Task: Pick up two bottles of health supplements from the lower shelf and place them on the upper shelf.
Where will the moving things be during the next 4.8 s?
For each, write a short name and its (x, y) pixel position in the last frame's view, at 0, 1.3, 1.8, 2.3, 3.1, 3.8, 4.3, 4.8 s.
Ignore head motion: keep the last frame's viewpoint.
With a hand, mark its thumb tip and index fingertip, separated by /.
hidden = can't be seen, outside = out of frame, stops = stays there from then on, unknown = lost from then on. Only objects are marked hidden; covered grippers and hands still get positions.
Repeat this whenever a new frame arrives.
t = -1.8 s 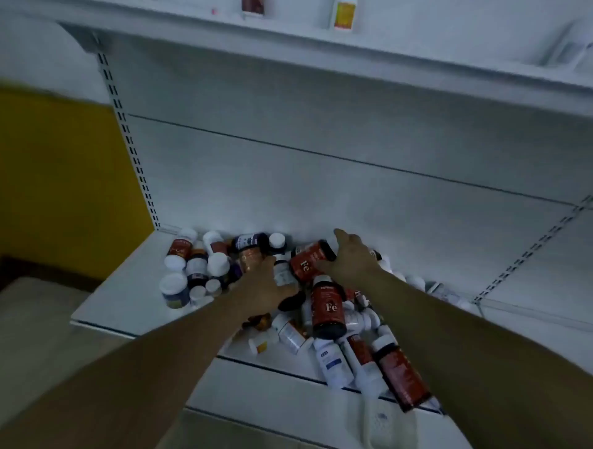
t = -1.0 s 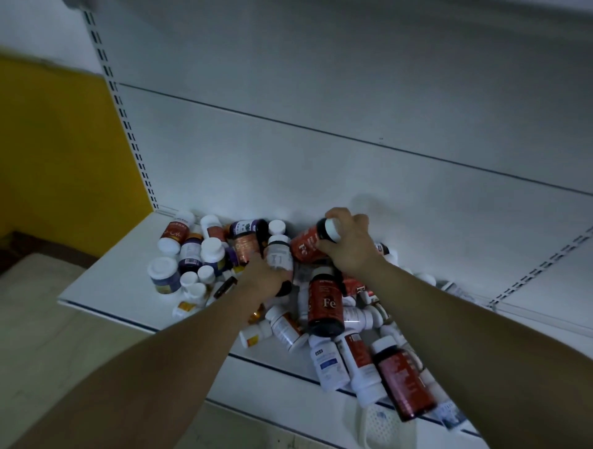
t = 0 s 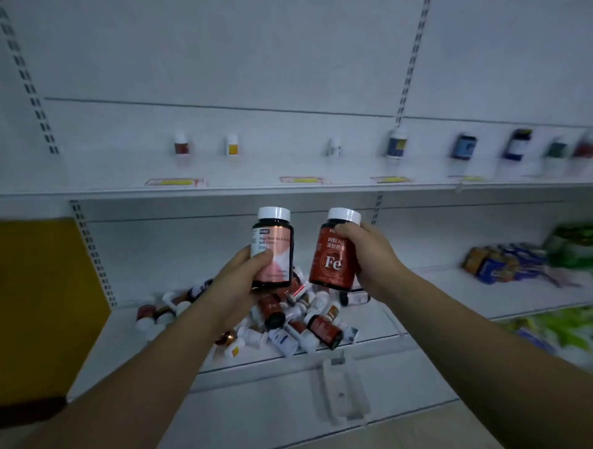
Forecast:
pink-label supplement bottle: (272, 248) outside outside outside outside outside outside outside
red Fe supplement bottle: (336, 250) outside outside outside outside outside outside outside
left hand: (269, 254)/(276, 248) outside outside outside outside outside outside outside
right hand: (332, 233)/(336, 228) outside outside outside outside outside outside outside

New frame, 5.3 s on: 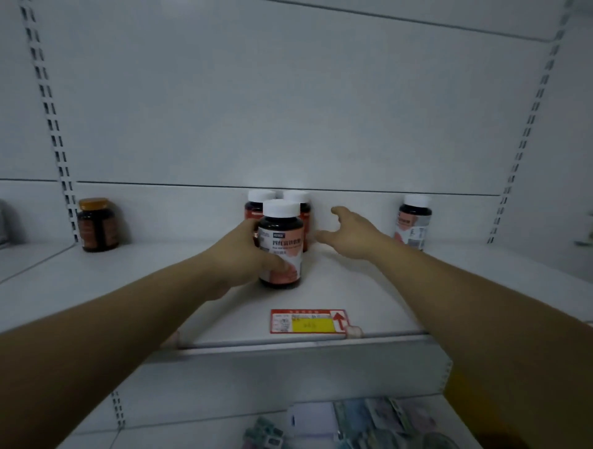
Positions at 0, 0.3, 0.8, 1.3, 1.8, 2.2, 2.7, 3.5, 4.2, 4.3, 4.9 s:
pink-label supplement bottle: (280, 243) (408, 250) (454, 236) (460, 231) (460, 231) (460, 231) hidden hidden hidden hidden hidden
left hand: (285, 271)/(287, 235) (413, 278)/(391, 238) (449, 253)/(428, 203) (446, 242)/(436, 191) (450, 238)/(435, 187) (402, 248)/(374, 220) outside unknown
right hand: (311, 230)/(334, 205) (428, 253)/(432, 236) (470, 267)/(467, 254) (469, 268)/(468, 255) (469, 268)/(469, 255) (424, 219)/(426, 218) outside unknown

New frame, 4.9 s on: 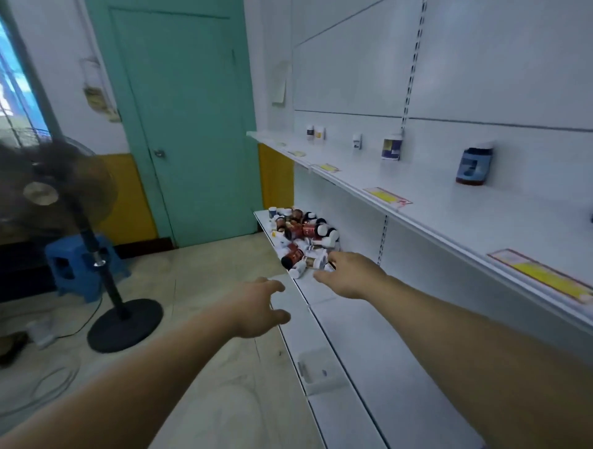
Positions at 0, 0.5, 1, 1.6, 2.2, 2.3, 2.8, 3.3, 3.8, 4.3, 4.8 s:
red Fe supplement bottle: (292, 257) (292, 257) (292, 257) (293, 255) (289, 254) (285, 243) (230, 175) (243, 160) (338, 225) hidden hidden
small white supplement bottle: (298, 269) (298, 269) (298, 269) (303, 270) (302, 259) (296, 253) (241, 177) (250, 171) (377, 268) hidden hidden
left hand: (291, 312)/(284, 282) (258, 253)/(260, 244) (288, 249)/(287, 246) (290, 259)/(290, 251) (282, 252)/(283, 253) (275, 244)/(279, 244) (211, 180)/(234, 169) (226, 168)/(241, 147) (306, 225)/(353, 192) unknown
right hand: (312, 271)/(325, 259) (278, 240)/(290, 244) (289, 255)/(303, 255) (296, 268)/(304, 272) (291, 259)/(303, 257) (281, 255)/(295, 250) (226, 180)/(241, 171) (245, 147)/(252, 153) (358, 229)/(396, 219) unknown

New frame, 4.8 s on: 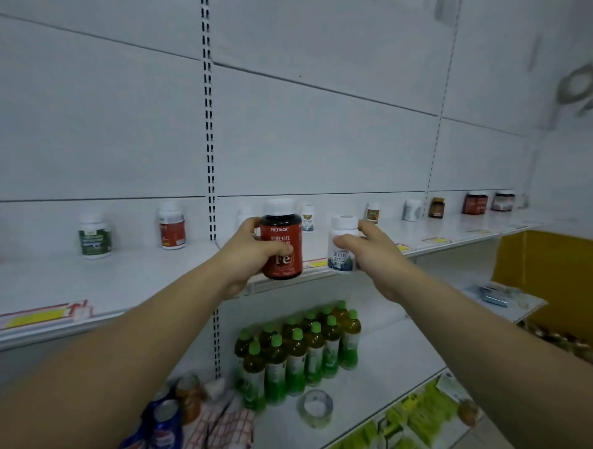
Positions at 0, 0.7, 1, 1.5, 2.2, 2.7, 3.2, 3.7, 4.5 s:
red Fe supplement bottle: (281, 240) (305, 226) (309, 224) (333, 215) (485, 210) (509, 203) (487, 207) (482, 205) hidden
small white supplement bottle: (343, 244) (333, 220) (323, 218) hidden hidden hidden hidden hidden (502, 199)
left hand: (292, 250)/(275, 222) (313, 233)/(298, 216) (318, 234)/(302, 214) (343, 225)/(324, 203) (493, 217)/(480, 200) (518, 207)/(502, 198) (495, 212)/(479, 202) stops
right hand: (334, 236)/(339, 222) (326, 224)/(327, 213) (317, 223)/(317, 213) (342, 225)/(338, 212) (488, 226)/(482, 214) (513, 218)/(510, 208) (495, 215)/(491, 212) (497, 217)/(483, 214) (482, 193)/(467, 185)

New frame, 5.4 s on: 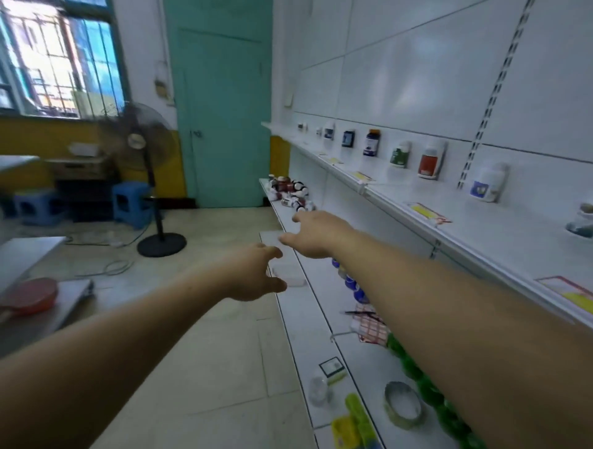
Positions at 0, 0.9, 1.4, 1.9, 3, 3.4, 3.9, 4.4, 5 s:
red Fe supplement bottle: hidden hidden (279, 186) (279, 186) (283, 185) (275, 168) (250, 137) (240, 118) (238, 124)
red Fe supplement bottle: hidden (288, 184) (288, 184) (288, 184) (292, 187) (283, 168) (254, 144) (236, 125) (223, 128)
left hand: (288, 283)/(283, 248) (240, 184)/(242, 176) (253, 177)/(256, 174) (255, 174)/(260, 173) (282, 186)/(282, 187) (273, 170)/(275, 168) (244, 141)/(254, 139) (238, 123)/(243, 118) (233, 132)/(241, 122)
right hand: (277, 234)/(293, 214) (253, 166)/(262, 164) (265, 167)/(272, 169) (269, 169)/(276, 174) (292, 189)/(299, 183) (281, 168)/(289, 166) (255, 140)/(259, 141) (237, 118)/(240, 119) (223, 114)/(228, 117)

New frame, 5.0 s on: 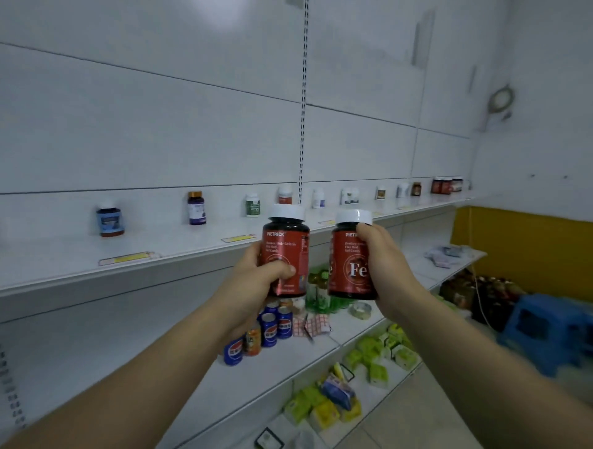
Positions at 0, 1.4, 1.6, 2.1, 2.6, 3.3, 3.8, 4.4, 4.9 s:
red Fe supplement bottle: (285, 251) (465, 204) (468, 198) (480, 188) (465, 186) (458, 188) (455, 188) (454, 188) hidden
red Fe supplement bottle: (353, 255) (486, 208) (486, 201) (496, 190) (477, 183) (456, 186) (455, 185) (455, 186) hidden
left hand: (294, 272)/(285, 242) (464, 209)/(464, 202) (469, 198)/(468, 195) (485, 190)/(479, 185) (469, 189)/(465, 183) (461, 190)/(454, 183) (458, 191)/(453, 185) (456, 186)/(444, 179) (451, 195)/(440, 186)
right hand: (355, 225)/(349, 229) (488, 196)/(486, 198) (487, 190)/(486, 193) (497, 181)/(496, 183) (475, 177)/(474, 177) (453, 185)/(451, 181) (452, 187)/(447, 180) (455, 173)/(448, 168) (443, 181)/(430, 174)

